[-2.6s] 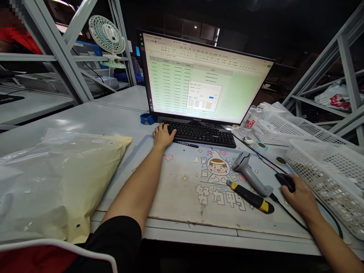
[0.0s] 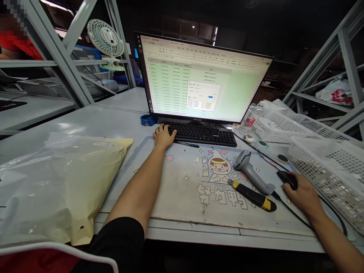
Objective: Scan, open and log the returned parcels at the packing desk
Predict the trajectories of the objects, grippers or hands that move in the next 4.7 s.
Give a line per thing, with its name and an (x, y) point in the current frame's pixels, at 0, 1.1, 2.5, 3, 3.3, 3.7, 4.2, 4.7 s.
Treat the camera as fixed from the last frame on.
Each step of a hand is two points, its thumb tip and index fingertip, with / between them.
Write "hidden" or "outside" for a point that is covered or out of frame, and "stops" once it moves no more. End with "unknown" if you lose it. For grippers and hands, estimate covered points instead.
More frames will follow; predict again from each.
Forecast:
left hand: (175, 130)/(169, 126) (175, 130)/(169, 126) (176, 131)/(170, 127) (177, 131)/(171, 126) (182, 135)/(175, 128) (181, 137)/(175, 130) (181, 137)/(175, 129) (182, 138)/(177, 132)

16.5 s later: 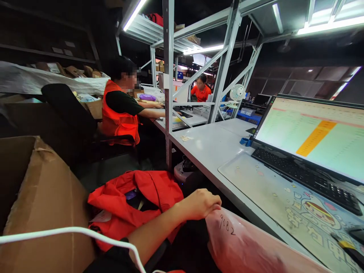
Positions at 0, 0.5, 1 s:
plastic parcel bag marked 9082: (259, 249) (248, 248) outside
left hand: (220, 209)/(217, 208) (206, 204)/(203, 206) (215, 252)/(213, 242)

